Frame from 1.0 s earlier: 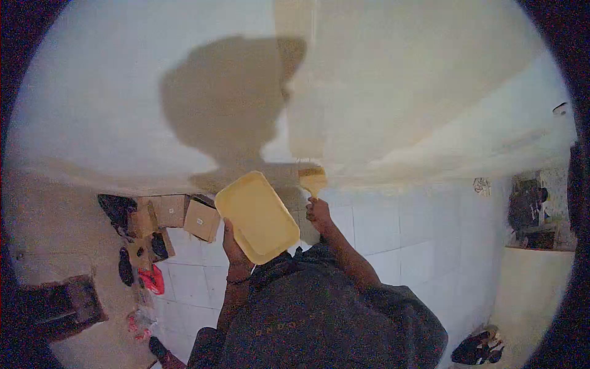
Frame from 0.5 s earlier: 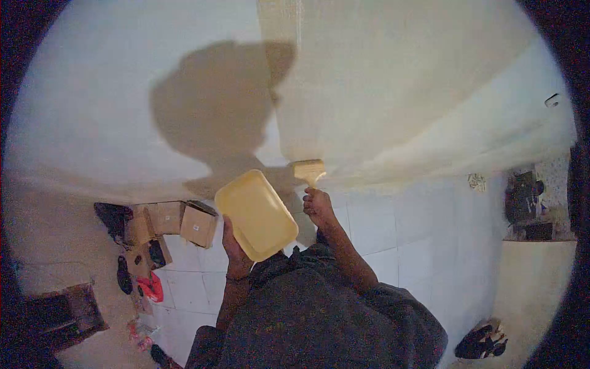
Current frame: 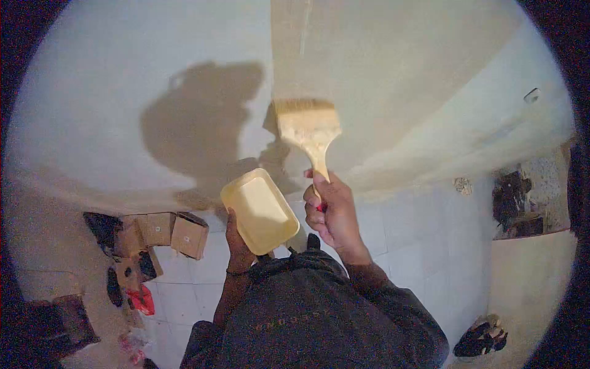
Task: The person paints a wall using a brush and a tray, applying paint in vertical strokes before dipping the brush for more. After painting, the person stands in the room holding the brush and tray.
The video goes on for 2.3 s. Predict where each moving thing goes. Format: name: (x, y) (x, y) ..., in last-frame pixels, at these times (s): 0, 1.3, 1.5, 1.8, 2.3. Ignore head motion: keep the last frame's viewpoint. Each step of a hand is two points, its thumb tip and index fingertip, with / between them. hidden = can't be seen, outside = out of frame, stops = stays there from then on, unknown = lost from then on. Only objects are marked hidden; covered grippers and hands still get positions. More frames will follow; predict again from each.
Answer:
yellow plastic paint tray: (260, 211) (276, 191) (279, 188) (276, 191) (273, 202)
wide paintbrush: (312, 136) (312, 156) (309, 171) (308, 170) (327, 134)
right hand: (319, 174)/(307, 176) (317, 183)/(312, 186) (310, 185)/(308, 190) (304, 183)/(305, 185) (334, 159)/(326, 163)

